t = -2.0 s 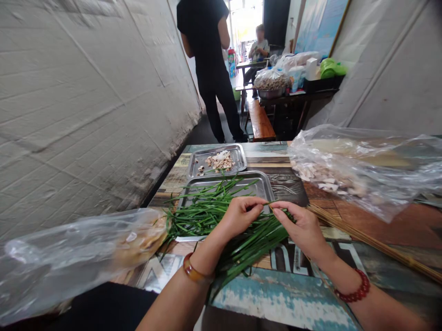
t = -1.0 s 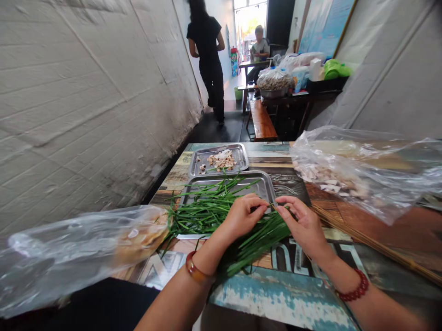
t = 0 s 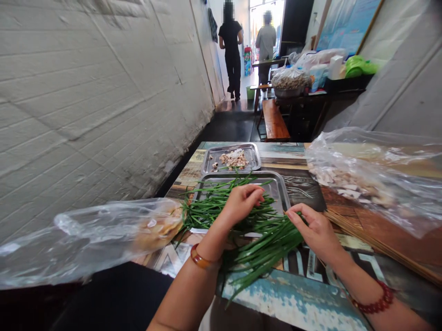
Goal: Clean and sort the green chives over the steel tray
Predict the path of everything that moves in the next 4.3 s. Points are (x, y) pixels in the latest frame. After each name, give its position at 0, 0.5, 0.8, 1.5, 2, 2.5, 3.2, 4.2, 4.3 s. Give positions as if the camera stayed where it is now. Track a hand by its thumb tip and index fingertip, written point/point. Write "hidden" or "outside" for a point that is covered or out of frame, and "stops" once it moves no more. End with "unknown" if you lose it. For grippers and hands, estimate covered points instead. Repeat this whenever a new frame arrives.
left hand: (263, 193)/(267, 197) (256, 207)/(258, 207) (251, 195)/(253, 198) (272, 203)/(274, 203) (281, 210)/(285, 211) (280, 208)/(284, 208) stops
right hand: (289, 213)/(288, 219) (286, 219)/(285, 226) (286, 218)/(285, 225) (289, 212)/(286, 217) (289, 212)/(284, 212) (291, 212)/(284, 211) (290, 211)/(283, 210) (290, 210)/(284, 205) (290, 210)/(284, 204)

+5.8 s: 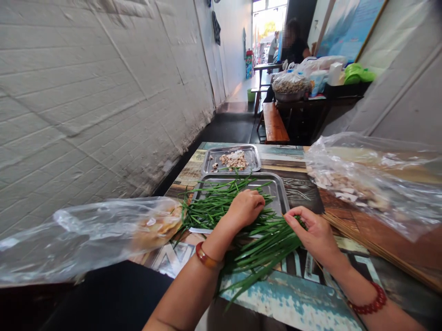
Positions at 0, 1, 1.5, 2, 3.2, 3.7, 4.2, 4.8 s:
left hand: (261, 204)/(262, 208) (261, 202)/(262, 206) (273, 205)/(275, 208) (277, 208)/(280, 211) (278, 209)/(280, 212) (280, 213)/(284, 216) (253, 188)/(257, 190) (260, 226)/(264, 213)
right hand: (287, 216)/(286, 222) (286, 214)/(286, 220) (287, 212)/(281, 212) (288, 212)/(281, 212) (287, 211)/(287, 198) (288, 212)/(284, 206) (289, 216)/(290, 218) (297, 224)/(297, 225)

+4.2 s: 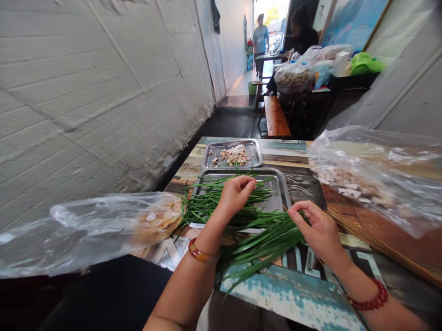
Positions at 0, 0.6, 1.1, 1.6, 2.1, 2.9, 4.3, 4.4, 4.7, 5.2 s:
bunch of long green chives: (271, 241) (278, 245) (277, 252) (277, 252) (284, 248) (273, 264) (270, 236) stops
left hand: (254, 183)/(258, 186) (260, 222)/(264, 208) (246, 211)/(249, 207) (230, 185)/(238, 173) (245, 199)/(261, 198) (245, 206)/(246, 204) (279, 205)/(279, 209) (279, 206)/(281, 209) stops
right hand: (290, 212)/(291, 214) (298, 220)/(299, 221) (303, 224)/(300, 225) (307, 221)/(304, 222) (314, 222)/(311, 220) (290, 231)/(288, 234) (290, 208)/(282, 208) stops

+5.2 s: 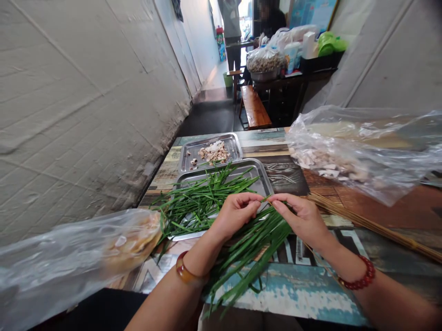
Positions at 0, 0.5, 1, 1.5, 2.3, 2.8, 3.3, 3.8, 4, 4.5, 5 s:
left hand: (264, 202)/(266, 201) (264, 203)/(266, 202) (263, 204)/(268, 204) (261, 200)/(266, 203) (242, 191)/(248, 192) (235, 194)/(236, 191) (239, 197)/(242, 200) (258, 202)/(258, 206) (259, 204)/(261, 207) stops

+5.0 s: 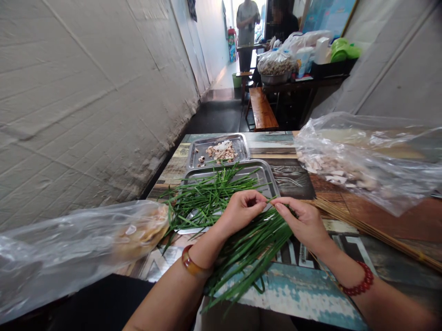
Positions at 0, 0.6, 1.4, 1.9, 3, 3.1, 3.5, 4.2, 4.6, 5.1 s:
left hand: (267, 205)/(268, 208) (268, 207)/(272, 212) (239, 189)/(242, 190) (238, 188)/(240, 190) (257, 195)/(255, 201) (257, 195)/(256, 201) (261, 197)/(259, 201) (264, 201)/(262, 205) (264, 200)/(263, 204) (266, 202)/(270, 204)
right hand: (277, 205)/(271, 205) (278, 205)/(273, 196) (278, 207)/(277, 210) (277, 207)/(276, 210) (277, 206)/(276, 209) stops

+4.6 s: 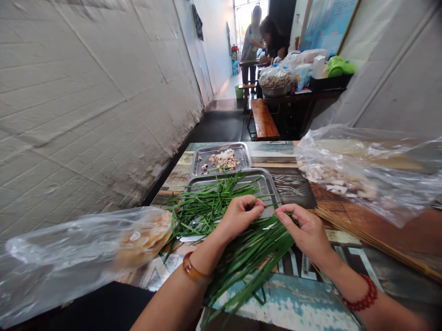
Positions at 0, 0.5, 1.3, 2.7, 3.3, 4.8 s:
left hand: (266, 208)/(265, 212) (267, 210)/(272, 213) (268, 212)/(273, 214) (232, 183)/(237, 192) (250, 196)/(252, 183) (268, 211)/(271, 213)

